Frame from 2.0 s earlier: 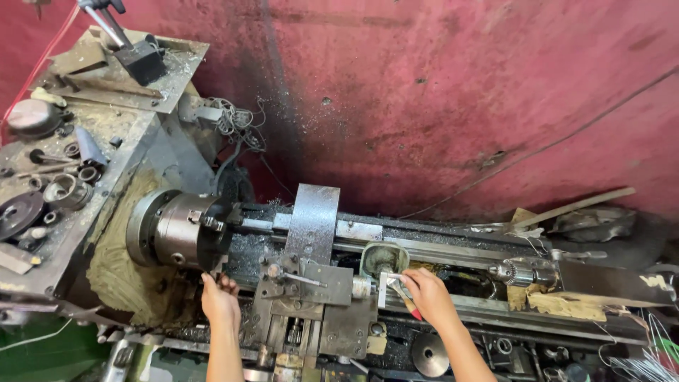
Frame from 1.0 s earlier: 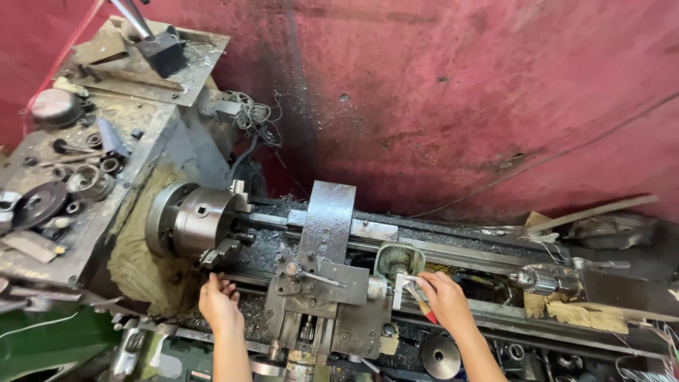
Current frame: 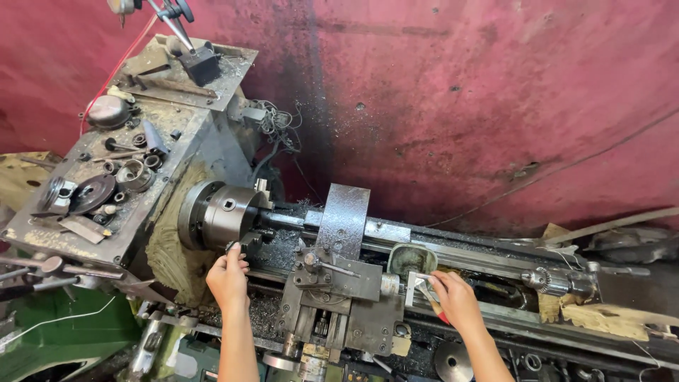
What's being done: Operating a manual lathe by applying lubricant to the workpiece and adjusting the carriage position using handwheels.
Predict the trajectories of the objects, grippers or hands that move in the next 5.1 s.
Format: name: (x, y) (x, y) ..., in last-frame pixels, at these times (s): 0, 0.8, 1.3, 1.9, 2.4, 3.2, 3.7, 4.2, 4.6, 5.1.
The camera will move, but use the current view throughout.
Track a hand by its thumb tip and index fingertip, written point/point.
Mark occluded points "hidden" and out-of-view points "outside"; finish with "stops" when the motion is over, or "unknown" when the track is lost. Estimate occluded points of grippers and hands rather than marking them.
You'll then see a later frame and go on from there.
left hand: (237, 246)/(245, 259) (238, 243)/(244, 252) (236, 245)/(241, 250) (235, 246)/(240, 251) (237, 246)/(249, 251) (236, 245)/(246, 252) (233, 243)/(247, 252) (232, 246)/(245, 254) (233, 241)/(243, 255) (271, 177)/(266, 177)

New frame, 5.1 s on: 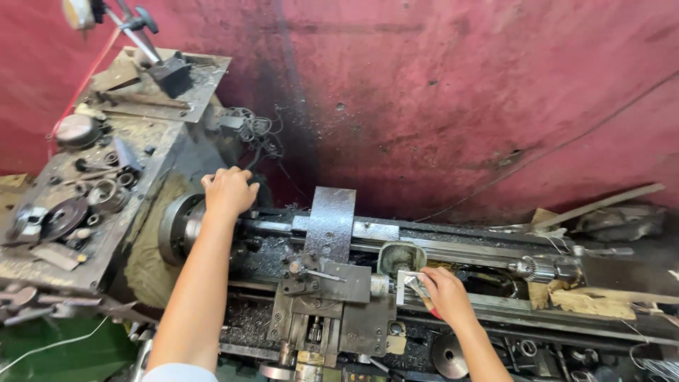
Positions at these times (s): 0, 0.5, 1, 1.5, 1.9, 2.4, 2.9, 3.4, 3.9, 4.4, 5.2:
left hand: (254, 185)/(249, 185) (255, 191)/(249, 195) (259, 226)/(248, 199) (247, 236)/(237, 203) (229, 271)/(221, 262) (234, 287)/(222, 272) (233, 288)/(222, 273) (240, 292)/(222, 274) (279, 350)/(271, 344) (284, 373)/outside (289, 372)/outside

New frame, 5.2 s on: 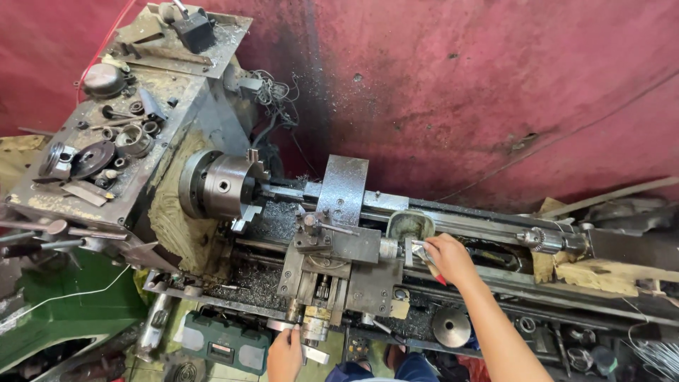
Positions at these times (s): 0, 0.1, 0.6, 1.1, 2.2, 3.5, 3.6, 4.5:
left hand: (295, 327)/(297, 346) (295, 327)/(298, 347) (297, 328)/(298, 344) (295, 297)/(290, 294) (367, 238)/(363, 227) (360, 239)/(361, 230) (360, 239)/(360, 230) (335, 278)/(332, 266)
right hand: (427, 245)/(427, 240) (426, 246)/(427, 241) (423, 261)/(424, 256) (424, 271)/(424, 264) (427, 275)/(428, 265) (429, 270)/(427, 264) (429, 270)/(428, 265) (429, 239)/(428, 242)

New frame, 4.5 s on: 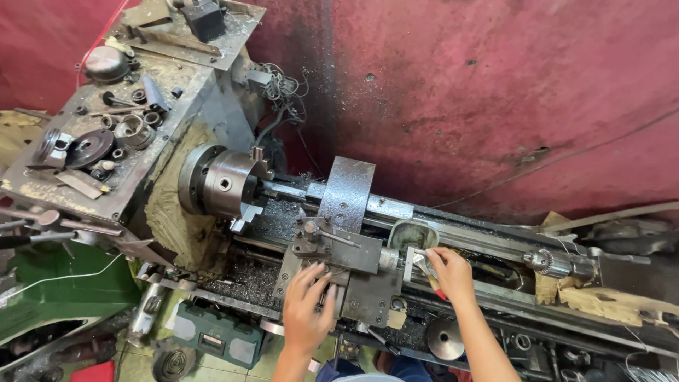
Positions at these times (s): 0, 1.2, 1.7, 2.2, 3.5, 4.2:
left hand: (332, 289)/(330, 276) (289, 329)/(288, 326) (289, 330)/(290, 328) (289, 329)/(288, 325) (302, 312)/(297, 301) (315, 319)/(304, 303)
right hand: (430, 252)/(429, 254) (426, 283)/(424, 277) (432, 256)/(429, 256) (421, 254)/(420, 270) (423, 247)/(422, 256) (424, 246)/(425, 259)

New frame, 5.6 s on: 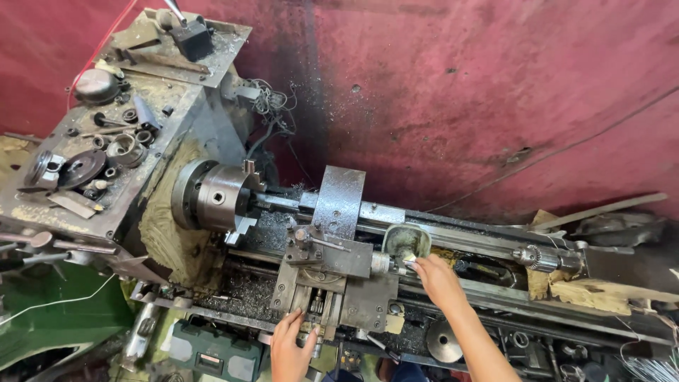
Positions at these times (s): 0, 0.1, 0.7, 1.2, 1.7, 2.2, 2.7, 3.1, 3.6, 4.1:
right hand: (413, 267)/(416, 264) (414, 267)/(416, 264) (415, 269)/(415, 264) (414, 269)/(414, 267) (411, 287)/(410, 283) (418, 255)/(415, 256) (409, 264)/(411, 270) (412, 281)/(411, 281) (417, 269)/(414, 263) (411, 258)/(412, 256)

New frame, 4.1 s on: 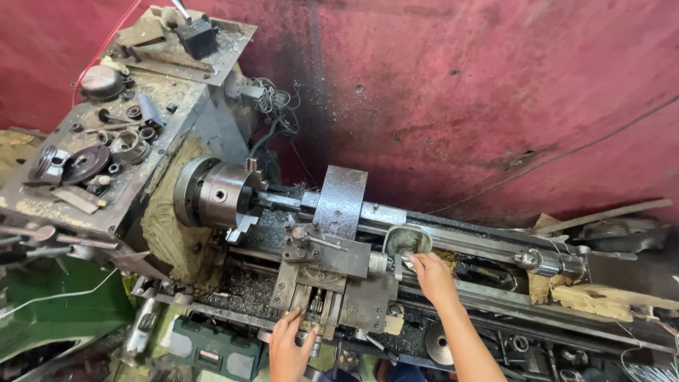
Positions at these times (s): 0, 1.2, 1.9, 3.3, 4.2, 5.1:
right hand: (412, 259)/(412, 257) (415, 284)/(414, 277) (409, 265)/(411, 267) (409, 260)/(411, 277) (416, 268)/(411, 266) (409, 270)/(411, 292)

